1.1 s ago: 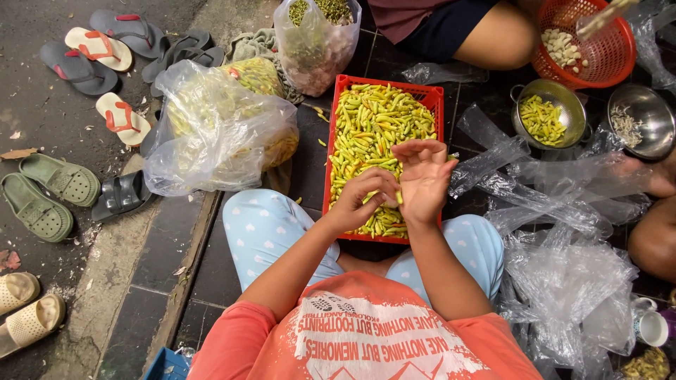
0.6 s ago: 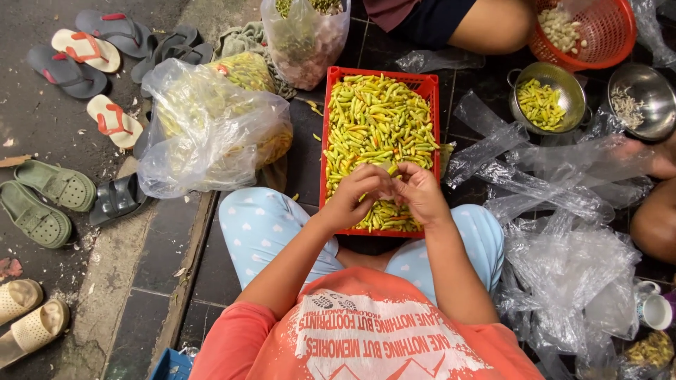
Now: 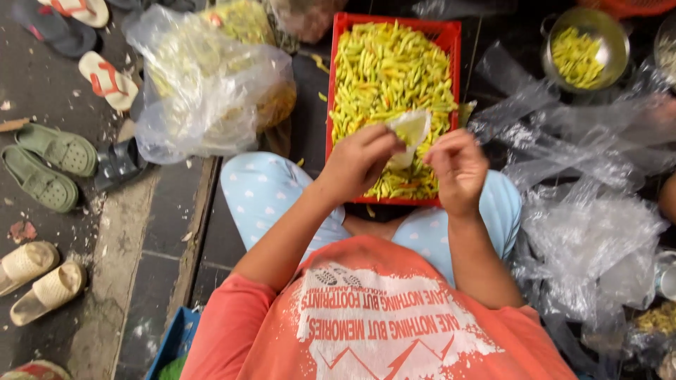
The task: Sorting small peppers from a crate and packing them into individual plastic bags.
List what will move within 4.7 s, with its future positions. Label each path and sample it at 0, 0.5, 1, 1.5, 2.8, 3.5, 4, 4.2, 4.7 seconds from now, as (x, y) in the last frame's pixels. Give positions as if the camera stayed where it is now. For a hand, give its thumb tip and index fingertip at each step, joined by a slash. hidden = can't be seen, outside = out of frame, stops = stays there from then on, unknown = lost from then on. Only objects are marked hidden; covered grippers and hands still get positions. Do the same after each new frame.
small clear plastic bag of peppers: (407, 137) (398, 130) (409, 143) (415, 159) (353, 221) (341, 155) (379, 156) (372, 170) (369, 168)
left hand: (392, 151)/(399, 151) (387, 139)/(393, 142) (403, 160)/(411, 166) (408, 175)/(416, 181) (379, 208)/(374, 209) (339, 174)/(344, 182) (369, 191)/(364, 187) (365, 195)/(360, 197) (369, 190)/(371, 191)
right hand: (427, 154)/(429, 157) (370, 223)/(362, 215) (370, 236)/(368, 231) (423, 165)/(411, 147) (376, 218)/(377, 190) (355, 202)/(362, 205) (370, 195)/(369, 189) (368, 198)/(370, 191) (377, 175)/(374, 173)

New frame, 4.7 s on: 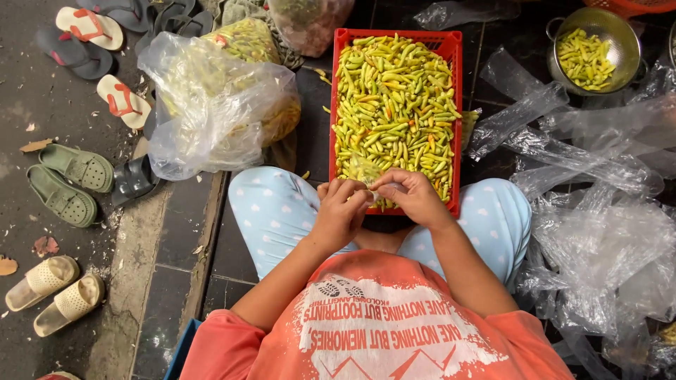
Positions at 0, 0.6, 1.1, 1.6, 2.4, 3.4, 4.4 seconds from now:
small clear plastic bag of peppers: (368, 179) (375, 207) (376, 194) (381, 187) (375, 193) (372, 192) (504, 157)
left hand: (368, 202)/(370, 203) (373, 199)/(373, 192) (369, 187)/(371, 183) (374, 180)/(372, 174) (367, 175)/(367, 175) (377, 183)/(376, 185) (317, 168)/(314, 170)
right hand: (377, 186)/(374, 183) (372, 181)/(373, 176) (371, 190)/(373, 180) (382, 178)/(377, 173) (375, 177)/(392, 169) (382, 185)/(374, 184) (461, 149)/(476, 137)

